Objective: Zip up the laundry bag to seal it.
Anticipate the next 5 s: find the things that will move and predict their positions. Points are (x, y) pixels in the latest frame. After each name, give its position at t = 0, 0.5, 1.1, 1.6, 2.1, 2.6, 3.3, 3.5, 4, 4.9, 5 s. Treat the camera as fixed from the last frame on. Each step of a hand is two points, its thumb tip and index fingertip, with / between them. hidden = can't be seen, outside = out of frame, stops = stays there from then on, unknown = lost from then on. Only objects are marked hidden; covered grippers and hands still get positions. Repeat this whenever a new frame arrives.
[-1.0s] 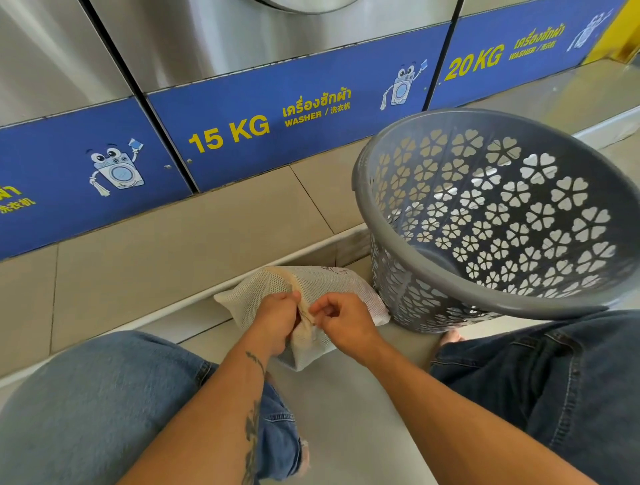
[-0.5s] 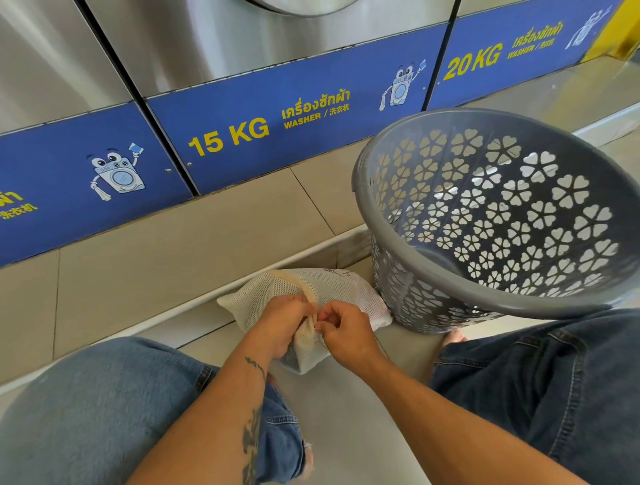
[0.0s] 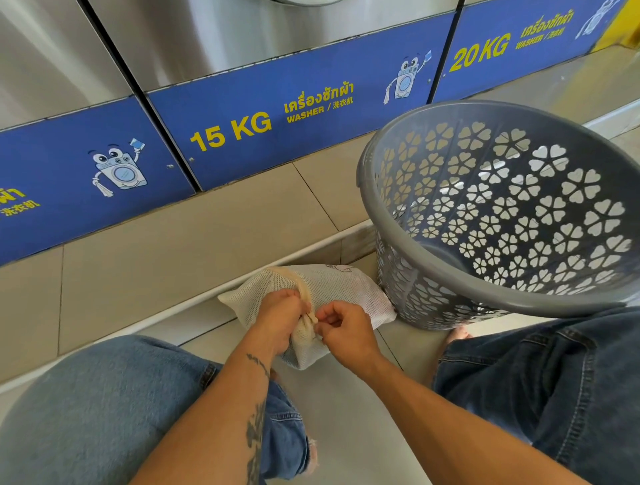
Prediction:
left hand: (307, 313)/(310, 305) (307, 304)/(309, 303) (311, 305)/(308, 300) (314, 315)/(317, 307) (308, 315)/(316, 312) (302, 316)/(311, 311) (316, 332)/(323, 317) (313, 323)/(316, 307) (308, 323)/(319, 315) (310, 316)/(317, 316) (309, 316)/(317, 316)
right hand: (317, 328)/(314, 321) (321, 327)/(314, 327) (324, 323)/(319, 324) (333, 332)/(323, 334) (323, 330)/(315, 318) (324, 328)/(307, 318) (325, 329)/(320, 319) (322, 332)/(316, 326) (321, 337)/(319, 334) (321, 335)/(312, 316) (322, 333)/(311, 315)

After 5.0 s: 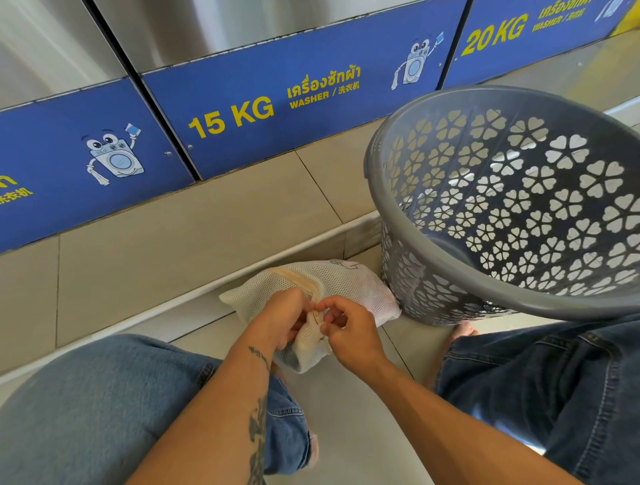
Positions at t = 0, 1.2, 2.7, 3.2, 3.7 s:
white mesh laundry bag: (313, 302) (312, 302) (309, 300) (303, 311) (311, 326)
left hand: (312, 311)/(320, 311) (320, 307)/(323, 307) (278, 274)/(282, 268) (287, 303)/(241, 292) (270, 320)/(269, 303)
right hand: (325, 329)/(314, 311) (319, 332)/(315, 319) (333, 333)/(330, 313) (338, 268)/(350, 255) (324, 303)/(352, 284)

